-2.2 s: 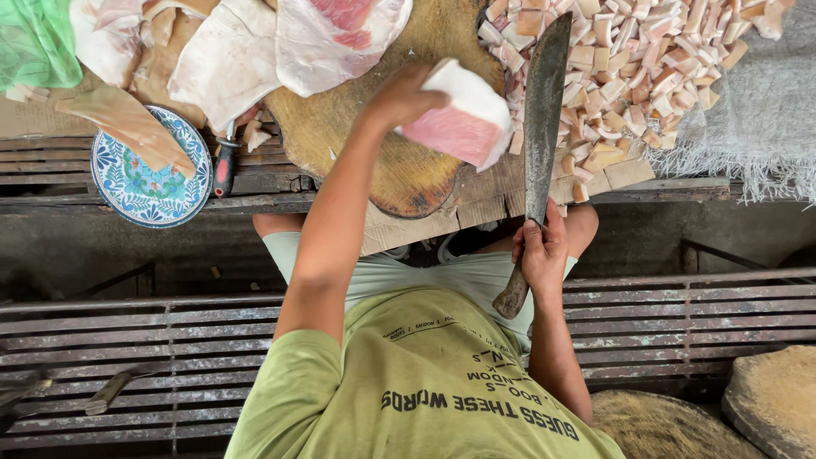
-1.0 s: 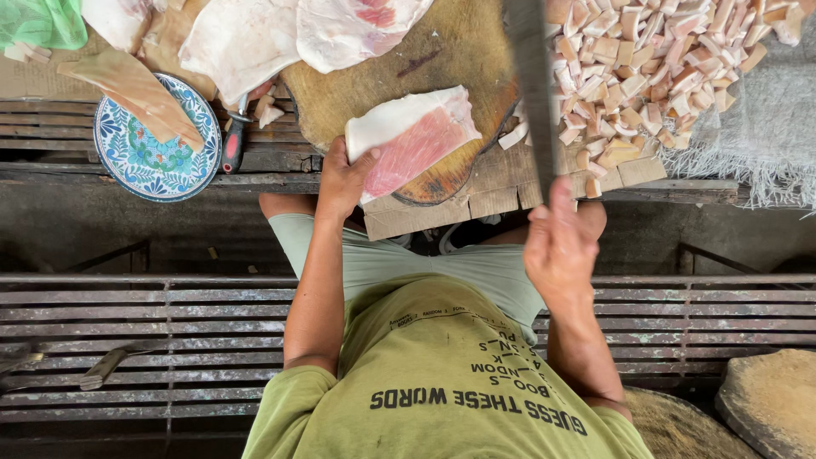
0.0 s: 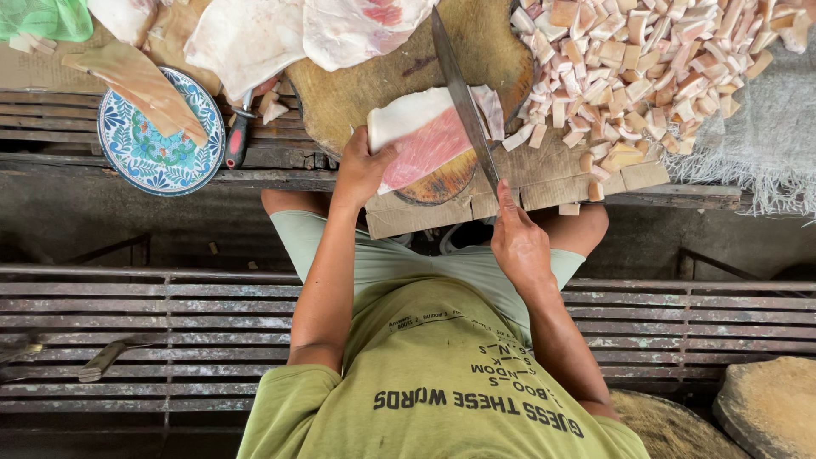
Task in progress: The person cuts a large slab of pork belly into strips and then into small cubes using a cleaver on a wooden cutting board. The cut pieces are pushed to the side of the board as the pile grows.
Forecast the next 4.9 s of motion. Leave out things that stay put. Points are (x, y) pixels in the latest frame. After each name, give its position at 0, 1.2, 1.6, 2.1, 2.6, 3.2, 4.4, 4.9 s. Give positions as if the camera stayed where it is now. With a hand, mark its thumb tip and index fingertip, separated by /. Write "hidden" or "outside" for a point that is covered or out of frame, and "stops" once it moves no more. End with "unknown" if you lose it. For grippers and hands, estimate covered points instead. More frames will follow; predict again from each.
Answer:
long steel cleaver: (469, 117) (454, 100) (459, 111) (483, 108) (484, 112) (449, 126) (480, 101) (425, 133)
rectangular pork belly slab: (422, 136) (433, 162) (389, 133) (425, 133) (424, 132) (427, 135) (424, 123) (430, 131)
left hand: (397, 144)/(388, 131) (411, 175)/(410, 159) (378, 142)/(370, 117) (406, 152)/(393, 138) (400, 161)/(384, 152) (404, 160)/(402, 136) (401, 156)/(378, 143) (408, 155)/(382, 120)
right hand: (502, 218)/(508, 178) (488, 195)/(493, 154) (496, 203)/(498, 164) (508, 212)/(517, 170) (513, 213)/(525, 173) (491, 220)/(490, 174) (516, 214)/(531, 180) (481, 234)/(477, 191)

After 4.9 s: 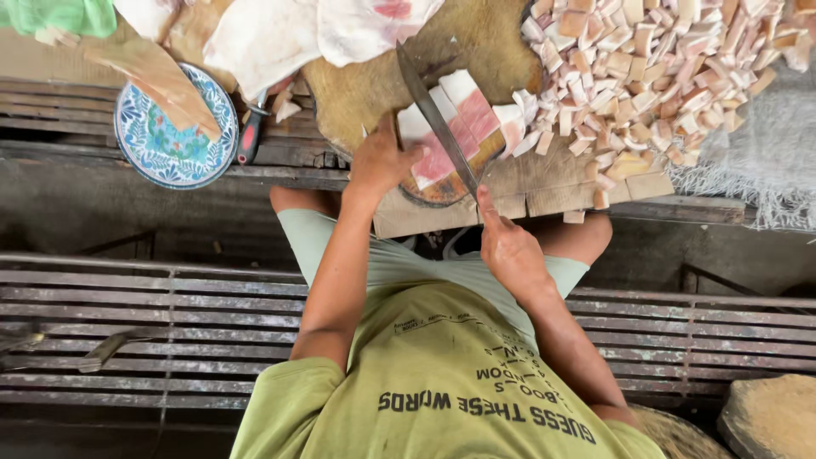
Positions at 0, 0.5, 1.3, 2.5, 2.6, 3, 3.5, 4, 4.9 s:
long steel cleaver: (440, 128) (456, 126) (546, 147) (601, 130) (603, 132) (602, 142) (614, 141) (596, 122) (554, 120)
rectangular pork belly slab: (444, 128) (448, 114) (461, 99) (459, 18) stops
rounded fatty pork slab: (374, 26) (374, 26) (374, 26) (374, 26) (374, 26) (374, 26) (374, 26) (374, 26) (401, 26)
left hand: (421, 149)/(396, 114) (442, 118)/(435, 100) (433, 141)/(436, 62) (539, 133)/(551, 73) (522, 154)/(535, 117) (529, 164)/(534, 125) (557, 135)/(556, 124) (495, 34)/outside (401, 11)/outside
right hand: (490, 232)/(488, 189) (480, 193)/(482, 155) (546, 247)/(563, 210) (573, 217)/(604, 184) (575, 220)/(605, 187) (574, 221)/(605, 193) (580, 222)/(613, 193) (566, 216)/(599, 183) (538, 210)/(565, 174)

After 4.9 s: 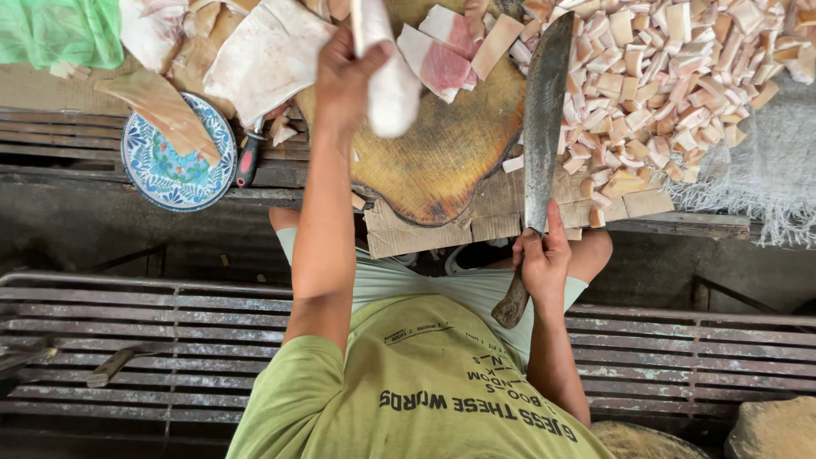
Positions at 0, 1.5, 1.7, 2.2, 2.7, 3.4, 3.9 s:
long steel cleaver: (541, 147) (641, 135) (457, 148) (473, 141) (454, 132) (425, 126) (458, 164)
rounded fatty pork slab: (385, 66) (412, 181) (409, 186) (415, 175) (414, 176) (413, 178) (362, 166)
left hand: (386, 52)/(381, 34) (380, 202)/(381, 191) (378, 203)/(379, 191) (388, 188)/(388, 180) (388, 191)/(387, 182) (401, 192)/(395, 177) (358, 162)/(353, 148)
right hand: (529, 234)/(555, 198) (566, 244)/(611, 236) (500, 248)/(499, 209) (501, 248)/(507, 213) (497, 240)/(499, 202) (475, 222)/(472, 181) (499, 253)/(499, 216)

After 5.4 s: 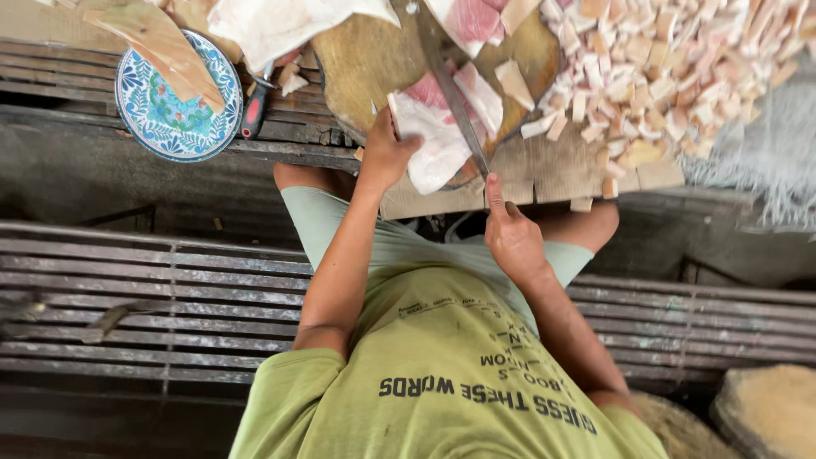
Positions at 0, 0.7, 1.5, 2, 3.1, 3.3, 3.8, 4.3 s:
long steel cleaver: (458, 108) (466, 123) (426, 114) (460, 107) (505, 129) (553, 140) (565, 142) (569, 141)
rounded fatty pork slab: (435, 130) (421, 106) (422, 123) (427, 113) (436, 98) (457, 93) (454, 92) (411, 31)
left hand: (417, 141)/(403, 113) (407, 93)/(407, 83) (396, 125)/(376, 109) (379, 120)/(356, 99) (424, 123)/(426, 44) (444, 148)/(504, 79) (455, 119)/(473, 85) (447, 68)/(464, 5)
right hand: (494, 215)/(496, 172) (503, 216)/(505, 171) (475, 207)/(470, 168) (492, 204)/(493, 164) (520, 227)/(534, 191) (544, 228)/(565, 191) (554, 229)/(575, 194) (554, 225)/(579, 191)

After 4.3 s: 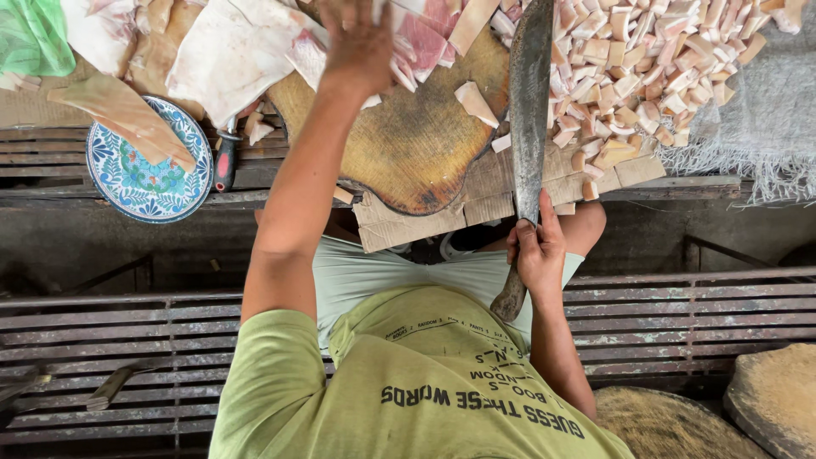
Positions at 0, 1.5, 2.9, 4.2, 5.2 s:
long steel cleaver: (528, 140) (457, 132) (565, 110) (572, 108) (496, 122)
small wedge of pork: (476, 103) (446, 140) hidden hidden hidden
short pork strip: hidden hidden outside (459, 133) (448, 141)
left hand: (398, 84)/(405, 22) (437, 155)/(433, 142) (437, 3)/(430, 3) (435, 149)/(441, 129) (435, 156)/(428, 142)
right hand: (525, 225)/(545, 188) (504, 242)/(510, 203) (564, 211)/(579, 177) (549, 231)/(570, 198) (519, 249)/(530, 213)

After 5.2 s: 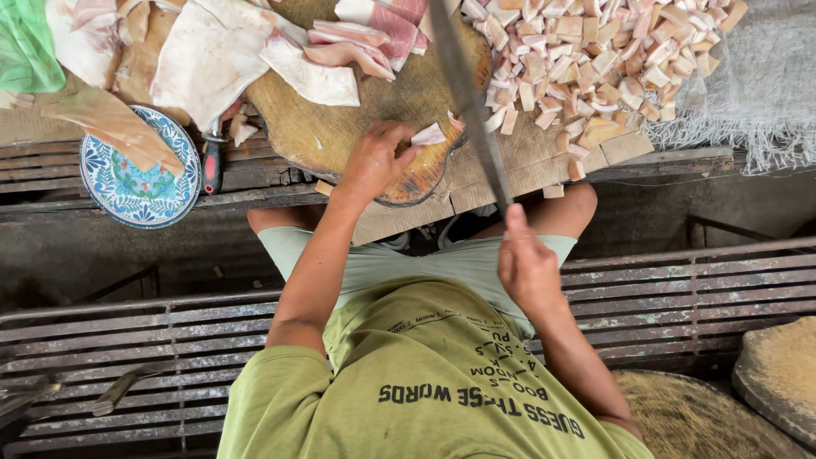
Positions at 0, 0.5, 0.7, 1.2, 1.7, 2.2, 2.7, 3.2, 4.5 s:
long steel cleaver: (472, 112) (440, 155) (504, 109) (534, 106) (477, 108) (562, 82) (524, 97) (468, 100) (530, 91)
pork strip with tan skin: (433, 18) (433, 18) (433, 18) outside (426, 131) (426, 137) (422, 141) (417, 145) hidden
left hand: (416, 152)/(409, 138) (343, 84)/(338, 70) (377, 52)/(376, 39) (434, 31)/(432, 16) (406, 156)/(413, 140) (414, 162)/(414, 141) (413, 165)/(405, 140) (412, 164)/(403, 143) (355, 60)/(347, 32)
right hand: (506, 239)/(512, 201) (509, 241)/(507, 203) (539, 208)/(550, 172) (545, 202)/(564, 164) (507, 214)/(517, 176) (526, 216)/(543, 187) (528, 225)/(544, 195) (511, 226)/(518, 193) (547, 197)/(558, 165)

